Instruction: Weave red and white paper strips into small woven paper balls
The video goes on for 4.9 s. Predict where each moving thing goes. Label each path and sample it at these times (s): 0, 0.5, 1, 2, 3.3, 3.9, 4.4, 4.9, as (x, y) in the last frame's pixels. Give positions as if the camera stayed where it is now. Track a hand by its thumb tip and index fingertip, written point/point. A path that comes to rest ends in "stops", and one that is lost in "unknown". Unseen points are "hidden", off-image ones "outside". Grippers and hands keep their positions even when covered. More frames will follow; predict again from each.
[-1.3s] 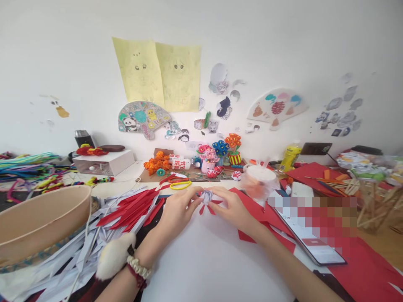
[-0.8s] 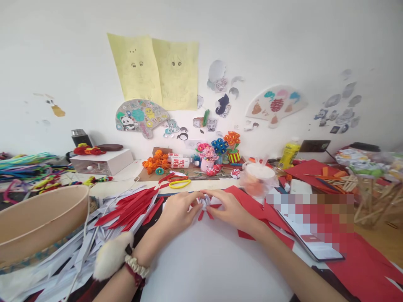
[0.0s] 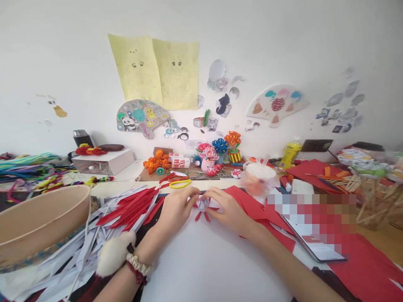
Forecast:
left hand: (197, 197)/(200, 197) (200, 203)/(204, 205) (202, 204)/(205, 208) (202, 204)/(201, 208) (200, 204)/(201, 209) (200, 203)/(201, 207) (203, 204)/(203, 206) (202, 205)/(205, 209)
right hand: (206, 208)/(202, 204) (206, 207)/(202, 207) (206, 208)/(204, 208) (206, 209)/(206, 207) (205, 212)/(206, 213) (206, 206)/(209, 206) (209, 208)/(205, 210) (207, 212)/(206, 213)

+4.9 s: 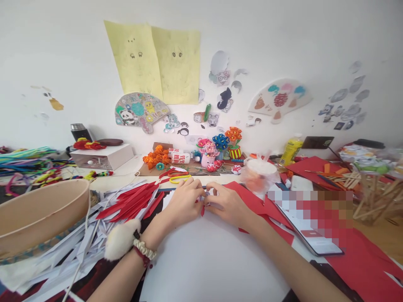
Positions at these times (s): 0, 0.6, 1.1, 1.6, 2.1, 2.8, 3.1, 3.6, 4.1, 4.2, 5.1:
right hand: (207, 206)/(206, 208) (210, 200)/(210, 202) (210, 198)/(210, 199) (211, 196)/(211, 199) (212, 204)/(208, 201) (211, 202)/(211, 201) (213, 202)/(205, 196) (207, 205)/(200, 185) (208, 205)/(202, 183) (208, 205)/(204, 184) (209, 207)/(204, 197)

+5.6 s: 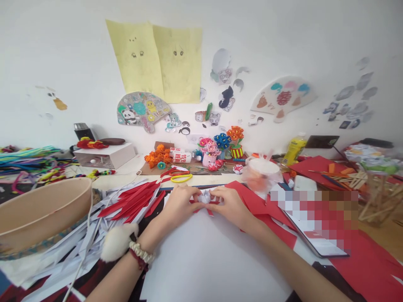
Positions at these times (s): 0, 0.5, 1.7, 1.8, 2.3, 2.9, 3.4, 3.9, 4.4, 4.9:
left hand: (206, 205)/(202, 200) (204, 205)/(202, 204) (203, 204)/(198, 211) (203, 204)/(198, 210) (205, 201)/(197, 208) (202, 203)/(201, 200) (199, 199)/(199, 199) (202, 202)/(199, 200) (202, 202)/(199, 198) (209, 203)/(208, 199)
right hand: (204, 204)/(207, 205) (207, 204)/(202, 199) (208, 203)/(198, 196) (208, 204)/(199, 196) (207, 211)/(199, 197) (212, 202)/(206, 179) (209, 201)/(204, 194) (211, 204)/(203, 189) (210, 203)/(202, 188) (208, 202)/(207, 197)

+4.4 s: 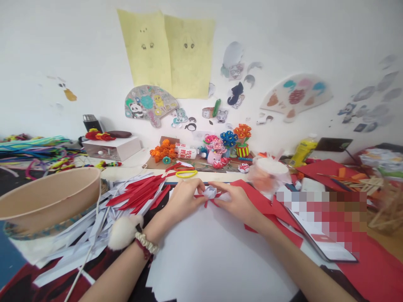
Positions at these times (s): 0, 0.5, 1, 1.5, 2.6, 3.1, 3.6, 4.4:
left hand: (207, 198)/(204, 194) (214, 199)/(213, 195) (209, 194)/(209, 195) (209, 194)/(209, 194) (209, 197)/(212, 196) (209, 197)/(211, 195) (217, 200)/(217, 196) (214, 195)/(213, 197)
right hand: (215, 200)/(208, 184) (212, 198)/(212, 193) (215, 200)/(211, 199) (218, 201)/(213, 201) (219, 199)/(216, 203) (221, 200)/(218, 203) (218, 200)/(212, 199) (222, 201)/(218, 205)

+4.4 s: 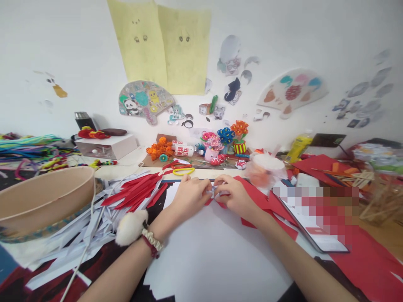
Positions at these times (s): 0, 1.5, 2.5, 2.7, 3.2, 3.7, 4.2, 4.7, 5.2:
left hand: (211, 192)/(210, 194) (210, 195)/(210, 190) (209, 195)/(207, 191) (207, 193)/(207, 190) (205, 193)/(208, 187) (211, 194)/(209, 189) (209, 193)/(210, 190) (206, 188)/(206, 191) (202, 188)/(207, 182)
right hand: (220, 198)/(215, 201) (212, 198)/(212, 187) (216, 194)/(210, 185) (215, 192)/(213, 181) (216, 190)/(215, 185) (211, 192)/(209, 188) (214, 192)/(212, 191) (218, 195)/(214, 194) (212, 192)/(212, 185)

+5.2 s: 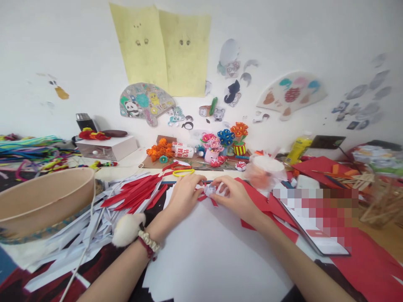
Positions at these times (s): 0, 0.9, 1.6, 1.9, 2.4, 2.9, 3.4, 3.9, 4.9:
left hand: (202, 189)/(207, 183) (210, 197)/(212, 191) (209, 195)/(209, 193) (205, 191)/(208, 181) (208, 199)/(208, 192) (199, 191)/(202, 192) (199, 197)/(202, 199) (199, 191)/(201, 188) (204, 198)/(203, 195)
right hand: (212, 194)/(212, 187) (211, 196)/(211, 195) (215, 196)/(213, 196) (216, 195)/(215, 191) (218, 190)/(217, 187) (219, 200)/(208, 179) (222, 193)/(211, 180) (207, 203)/(208, 182) (207, 201)/(205, 198)

